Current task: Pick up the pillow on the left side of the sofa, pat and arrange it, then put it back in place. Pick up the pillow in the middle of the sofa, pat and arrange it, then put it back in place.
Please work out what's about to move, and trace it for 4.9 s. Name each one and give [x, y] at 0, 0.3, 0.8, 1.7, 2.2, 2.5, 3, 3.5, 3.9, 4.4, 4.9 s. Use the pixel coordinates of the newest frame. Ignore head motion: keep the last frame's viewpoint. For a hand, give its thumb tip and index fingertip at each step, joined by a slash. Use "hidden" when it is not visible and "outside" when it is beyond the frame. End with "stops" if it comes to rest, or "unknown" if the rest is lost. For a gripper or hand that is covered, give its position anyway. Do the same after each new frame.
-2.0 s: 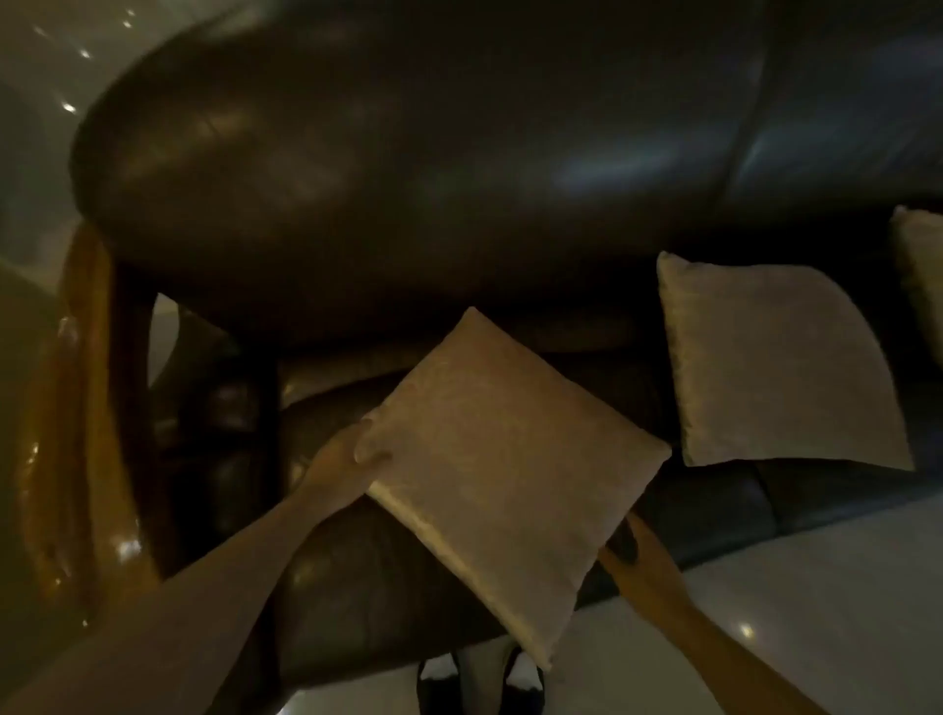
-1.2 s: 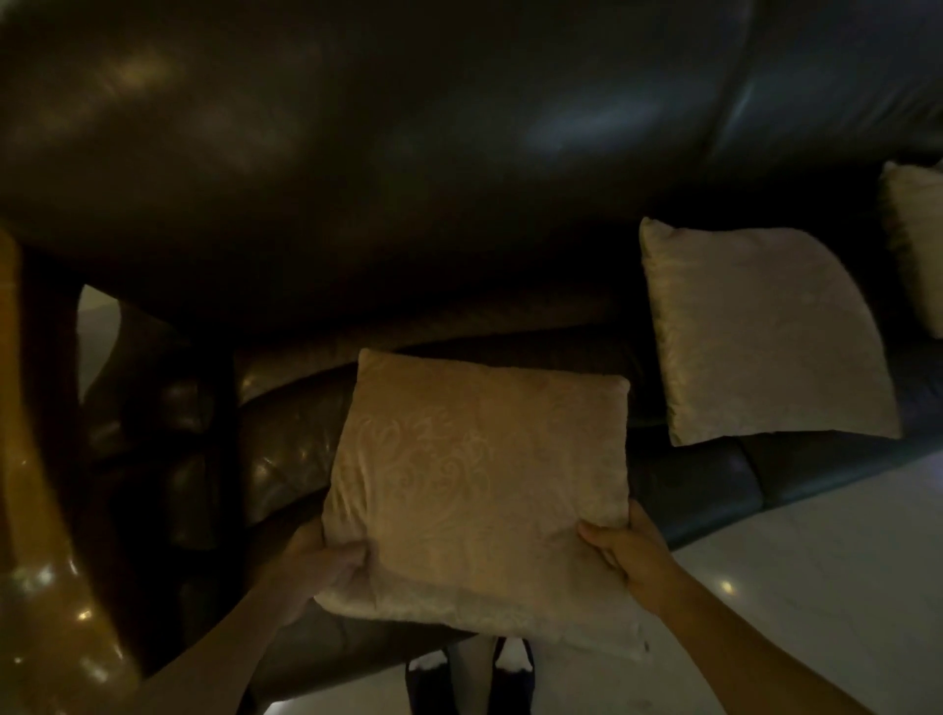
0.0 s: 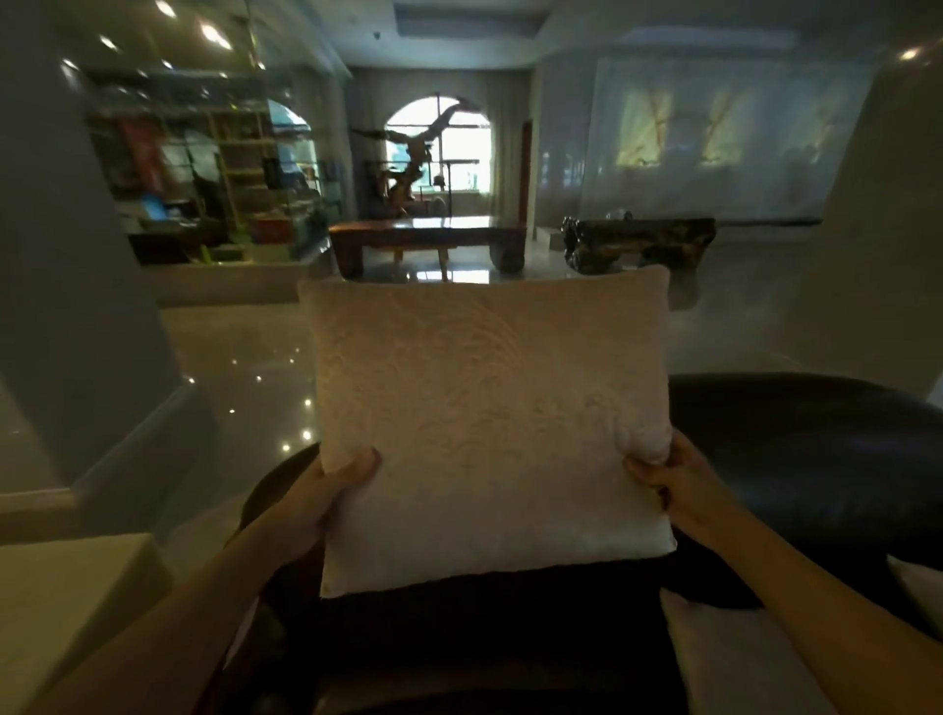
beige square pillow: [494, 427] [496, 398] [489, 408] [475, 503] [447, 596] [450, 630] [453, 635] [433, 629] stops
left hand: [380, 457]/[377, 442] [417, 399]/[396, 388] [401, 432]/[381, 409] [349, 444]/[346, 446] [347, 544]/[337, 541] [352, 585]/[343, 578] [360, 589]/[344, 588] [416, 594]/[409, 563] [538, 605]/[534, 550] [794, 712]/[766, 645] outside/[775, 690]
right hand: [626, 466]/[624, 424] [643, 390]/[631, 370] [613, 292]/[604, 295] [558, 379]/[553, 389] [528, 497]/[525, 497] [527, 541]/[530, 543] [534, 549]/[539, 538] [538, 580]/[542, 553] [633, 611]/[633, 564] outside outside

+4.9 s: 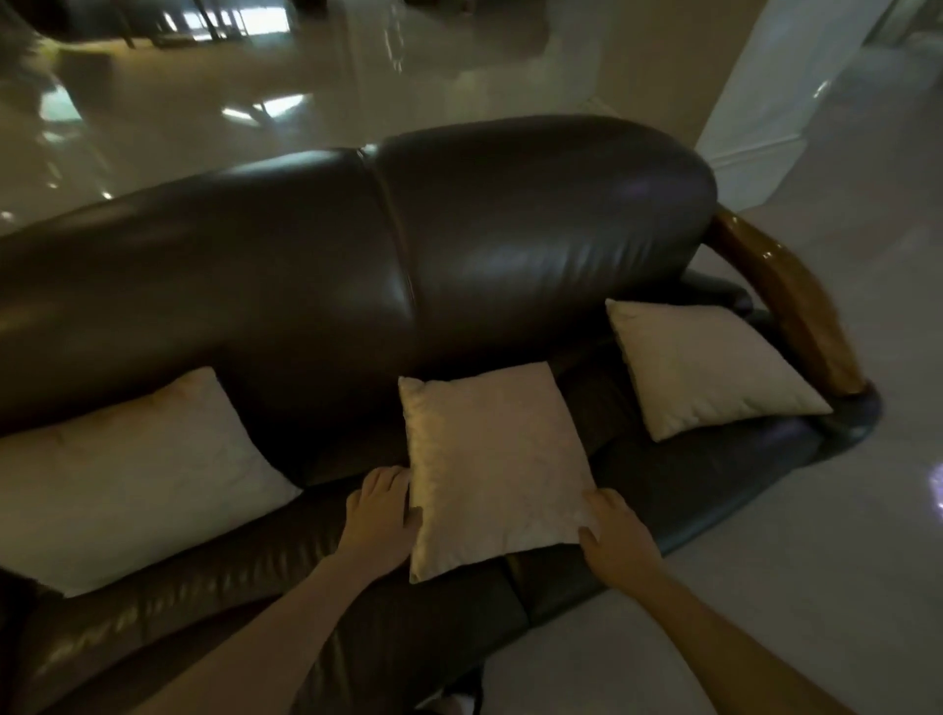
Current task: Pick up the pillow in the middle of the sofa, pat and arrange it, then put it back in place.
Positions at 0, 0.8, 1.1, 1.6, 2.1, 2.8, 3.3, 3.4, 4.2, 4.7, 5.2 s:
beige square pillow: [494, 466] [494, 466] [500, 449] [502, 473] [510, 403] [466, 93] [512, 138] [521, 187] [457, 191] [458, 265] [445, 337]
left hand: [420, 501]/[412, 465] [436, 516]/[423, 499] [452, 499]/[414, 494] [478, 534]/[434, 535] [475, 463]/[439, 458] [460, 237]/[402, 232] [340, 23]/[243, 24] [318, 21]/[276, 52] [273, 88]/[275, 105] [295, 198]/[292, 202] [327, 302]/[328, 306]
right hand: [582, 529]/[584, 505] [592, 504]/[605, 490] [568, 501]/[595, 485] [582, 506]/[600, 486] [596, 435]/[605, 410] [627, 122]/[652, 83] outside outside [609, 82]/[627, 48] [570, 132]/[572, 126] [531, 246]/[532, 240]

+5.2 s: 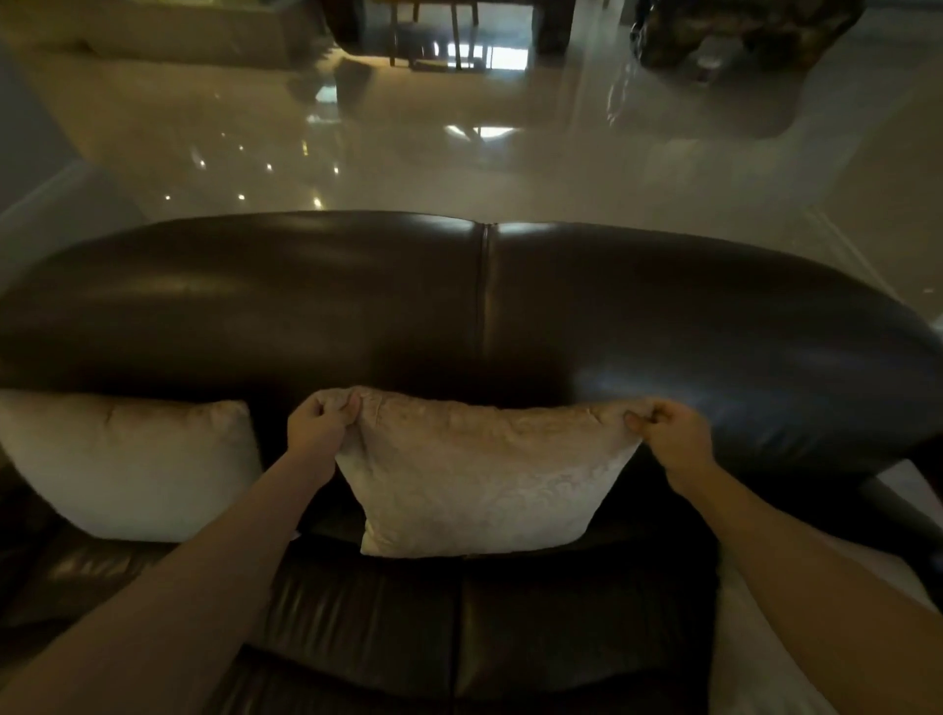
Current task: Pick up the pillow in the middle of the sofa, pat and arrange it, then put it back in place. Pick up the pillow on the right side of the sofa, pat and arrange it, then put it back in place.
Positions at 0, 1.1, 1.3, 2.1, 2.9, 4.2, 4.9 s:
beige square pillow: [483, 472] [464, 487] stops
beige square pillow: [781, 649] [781, 649] [781, 649] [781, 649] [781, 649] [781, 649] [930, 655]
left hand: [360, 398]/[357, 404] [393, 439]/[373, 422] [426, 461]/[415, 436] outside/[796, 619] outside/[870, 634] [809, 699]/[766, 654] [803, 702]/[741, 676]
right hand: [624, 420]/[629, 412] [600, 452]/[623, 429] [598, 485]/[628, 445] outside outside outside outside

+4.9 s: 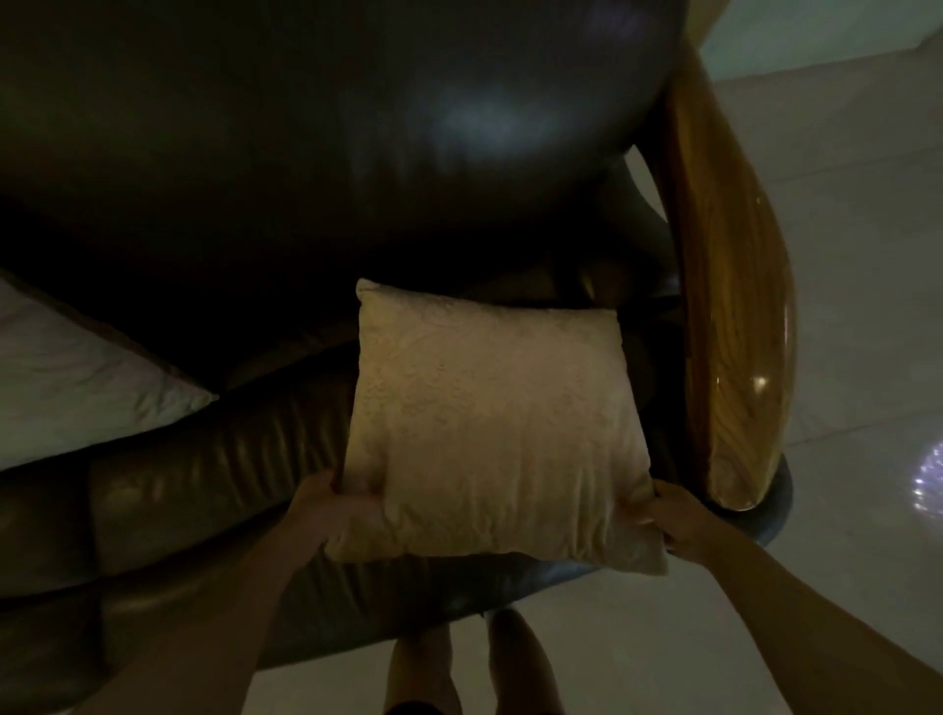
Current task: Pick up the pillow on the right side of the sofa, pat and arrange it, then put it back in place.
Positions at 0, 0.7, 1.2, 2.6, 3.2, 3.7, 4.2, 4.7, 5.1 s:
beige square pillow: [494, 431] [467, 382] outside outside [375, 90] outside outside outside [402, 62]
left hand: [388, 504]/[359, 485] [298, 494]/[282, 493] [62, 281]/[38, 271] unknown
right hand: [622, 523]/[630, 496] [649, 478]/[653, 458] [751, 227]/[746, 166] unknown

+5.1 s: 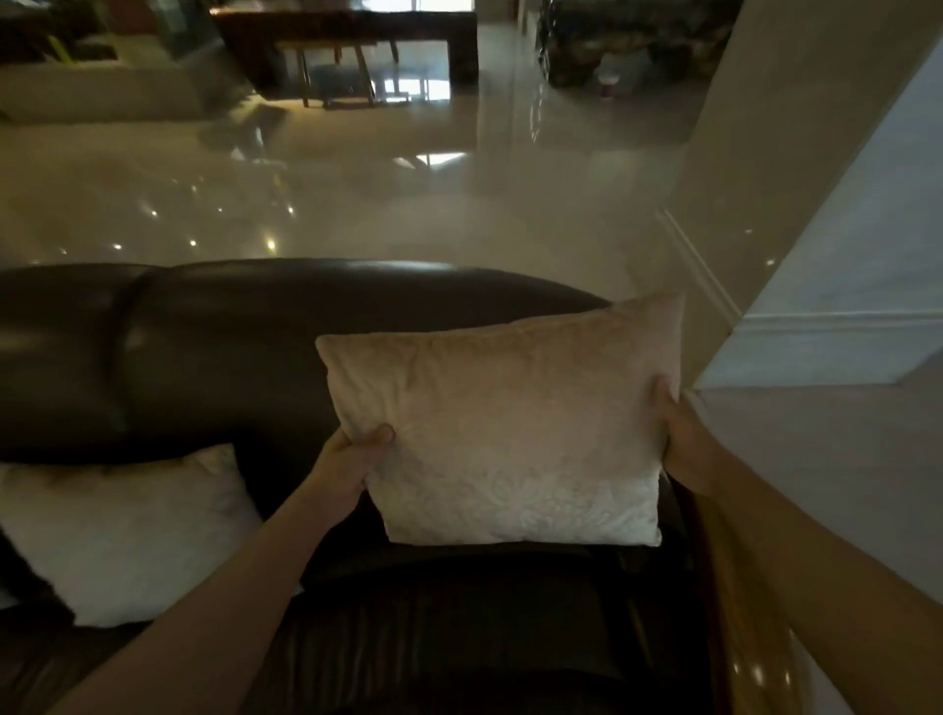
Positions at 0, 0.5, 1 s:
beige square pillow: [513, 431] [503, 479] [499, 500]
left hand: [392, 430]/[394, 415] [422, 495]/[416, 472] [403, 491]/[394, 477]
right hand: [655, 373]/[636, 379] [600, 439]/[608, 433] [591, 482]/[606, 459]

